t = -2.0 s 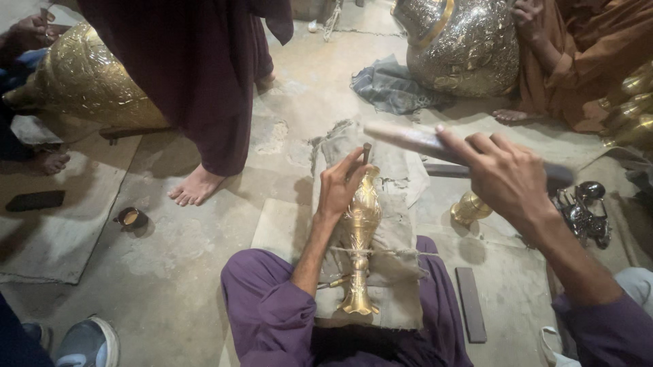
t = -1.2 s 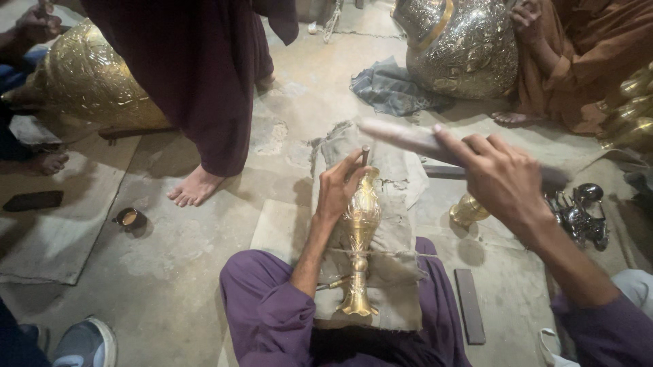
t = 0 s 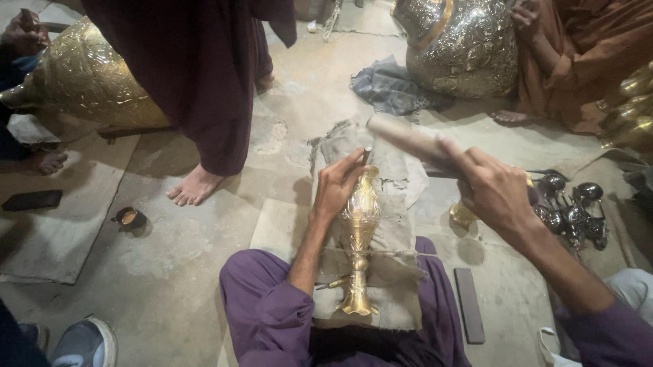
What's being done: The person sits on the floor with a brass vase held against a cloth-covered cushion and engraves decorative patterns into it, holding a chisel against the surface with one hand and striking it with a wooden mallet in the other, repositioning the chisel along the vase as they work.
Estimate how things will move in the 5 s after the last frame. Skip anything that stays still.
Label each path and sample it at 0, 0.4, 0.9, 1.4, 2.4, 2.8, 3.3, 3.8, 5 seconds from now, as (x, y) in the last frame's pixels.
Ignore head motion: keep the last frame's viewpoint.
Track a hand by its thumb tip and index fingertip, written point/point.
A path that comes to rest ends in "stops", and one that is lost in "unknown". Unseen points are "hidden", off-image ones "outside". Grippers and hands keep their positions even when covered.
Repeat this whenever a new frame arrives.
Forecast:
flat wooden mallet stick: (451, 157) (460, 177) (454, 149) (457, 150) (457, 155) (445, 148) (446, 156) (458, 170) (411, 224)
small metal chisel: (364, 160) (358, 160) (357, 160) (358, 160) (358, 160) (359, 160) (359, 161) (359, 161) (262, 196)
left hand: (365, 168)/(363, 147) (363, 166)/(357, 142) (362, 168)/(352, 145) (362, 167)/(354, 145) (362, 166)/(355, 146) (360, 169)/(356, 146) (360, 169)/(357, 148) (359, 169)/(356, 148) (277, 203)/(263, 183)
right hand: (464, 174)/(440, 139) (462, 176)/(427, 160) (455, 154)/(428, 125) (460, 159)/(433, 125) (459, 159)/(431, 126) (458, 159)/(429, 132) (456, 172)/(432, 133) (457, 171)/(429, 147) (400, 261)/(407, 236)

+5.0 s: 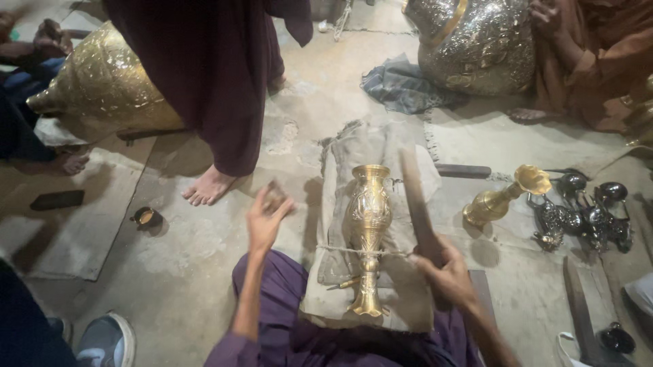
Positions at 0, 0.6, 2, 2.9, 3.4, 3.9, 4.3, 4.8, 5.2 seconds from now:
flat wooden mallet stick: (422, 224) (447, 199) (481, 175) (468, 164) (475, 180) (472, 176) (476, 179) (478, 180) (473, 179)
small metal chisel: (273, 196) (385, 162) (385, 160) (381, 159) (385, 161) (384, 164) stops
left hand: (288, 203)/(275, 184) (379, 172)/(392, 149) (379, 169)/(391, 149) (377, 168)/(384, 149) (379, 170)/(387, 150) (377, 174)/(388, 156) (375, 168)/(380, 149) (375, 169)/(380, 149) (376, 173)/(382, 159)
right hand: (411, 262)/(418, 237) (448, 227)/(458, 193) (475, 205)/(494, 166) (480, 188)/(475, 154) (482, 194)/(469, 157) (478, 188)/(472, 158) (481, 180)/(468, 159) (480, 188)/(463, 158) (477, 191)/(473, 163)

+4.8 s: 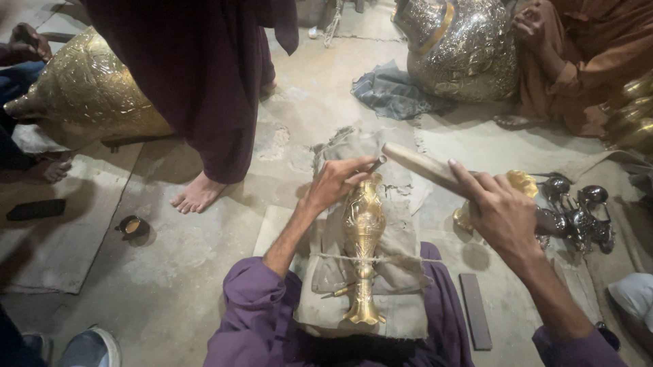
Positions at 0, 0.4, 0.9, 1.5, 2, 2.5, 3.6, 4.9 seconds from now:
flat wooden mallet stick: (469, 186) (464, 184) (463, 185) (457, 200) (464, 176) (460, 176) (461, 195) (412, 282)
small metal chisel: (373, 167) (373, 170) (370, 167) (377, 166) (374, 167) (369, 167) (329, 160) (306, 225)
left hand: (367, 175)/(372, 155) (368, 179)/(375, 165) (367, 175)/(369, 156) (373, 176)/(378, 154) (370, 176)/(374, 155) (369, 174)/(368, 153) (341, 168)/(335, 150) (319, 232)/(305, 217)
right hand: (471, 194)/(454, 164) (468, 196)/(464, 169) (466, 187)/(460, 166) (463, 213)/(444, 174) (468, 187)/(460, 160) (465, 187)/(455, 155) (458, 226)/(456, 197) (403, 310)/(405, 290)

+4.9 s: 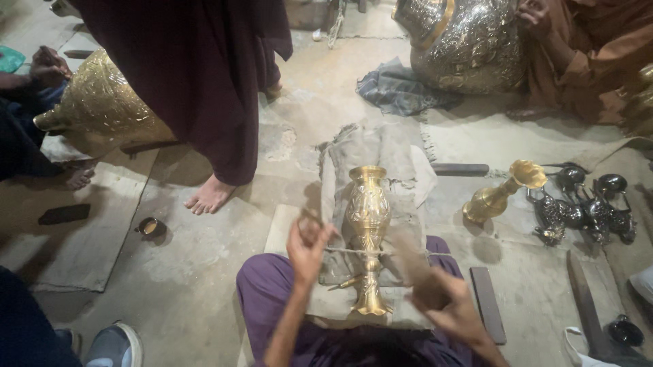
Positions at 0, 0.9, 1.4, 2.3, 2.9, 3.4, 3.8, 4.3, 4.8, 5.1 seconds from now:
flat wooden mallet stick: (420, 275) (446, 205) (466, 189) (461, 162) (468, 182) (470, 177) (471, 177) (467, 174) (458, 170) (462, 184)
small metal chisel: (314, 222) (384, 166) (385, 168) (374, 162) (374, 167) (373, 163) (374, 164) (373, 165) (367, 163) (379, 162)
left hand: (328, 228)/(313, 214) (377, 176)/(393, 158) (374, 177)/(391, 160) (372, 171)/(374, 151) (372, 175)/(378, 158) (372, 174)/(374, 153) (370, 172)/(374, 153) (370, 174)/(374, 159) (367, 173)/(367, 152) (376, 171)/(380, 149)
right hand: (412, 302)/(414, 283) (444, 227)/(449, 191) (466, 210)/(475, 170) (468, 185)/(461, 147) (472, 189)/(460, 159) (476, 178)/(451, 154) (480, 187)/(458, 153) (471, 179)/(457, 150) (466, 183)/(452, 145) (472, 198)/(451, 159)

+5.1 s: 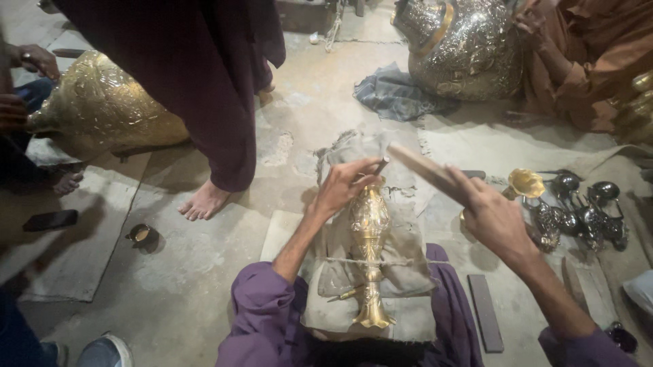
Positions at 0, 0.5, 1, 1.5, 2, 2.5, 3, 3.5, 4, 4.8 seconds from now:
flat wooden mallet stick: (461, 192) (470, 189) (470, 183) (468, 193) (385, 313) (375, 327) (452, 272) (438, 210) (464, 195) (467, 181)
small metal chisel: (379, 169) (377, 172) (371, 170) (370, 170) (342, 258) (341, 262) (335, 173) (379, 172) (380, 175) (369, 168)
left hand: (375, 178)/(379, 155) (375, 180)/(383, 159) (372, 178)/(372, 156) (369, 175)/(370, 158) (354, 264)/(338, 250) (353, 266)/(337, 252) (345, 188)/(336, 163) (375, 182)/(387, 162) (372, 185)/(386, 167) (367, 179)/(367, 159)
right hand: (471, 206)/(451, 166) (474, 195)/(457, 167) (473, 189)/(462, 162) (475, 204)/(456, 170) (401, 336)/(395, 302) (393, 330)/(383, 310) (405, 290)/(416, 277) (441, 240)/(450, 204) (465, 218)/(473, 182) (471, 191)/(449, 163)

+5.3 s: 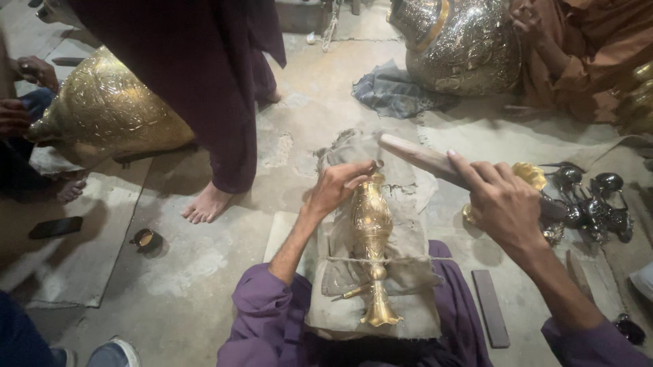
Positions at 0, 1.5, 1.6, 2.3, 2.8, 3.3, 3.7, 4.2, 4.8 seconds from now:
flat wooden mallet stick: (472, 175) (462, 166) (459, 168) (464, 181) (471, 177) (468, 174) (459, 165) (427, 248) (384, 314)
small metal chisel: (372, 169) (370, 170) (367, 170) (374, 166) (373, 169) (369, 166) (369, 167) (322, 208) (345, 258)
left hand: (367, 179)/(372, 161) (363, 180)/(366, 163) (364, 178)/(365, 162) (371, 176)/(373, 155) (369, 178)/(373, 157) (368, 176)/(366, 156) (368, 176)/(367, 157) (340, 215)/(331, 212) (356, 261)/(338, 252)
right hand: (476, 190)/(453, 154) (472, 178)/(448, 154) (468, 178)/(449, 149) (471, 193)/(444, 159) (474, 183)/(456, 156) (469, 179)/(452, 154) (468, 181)/(449, 150) (428, 284)/(426, 251) (402, 328)/(387, 297)

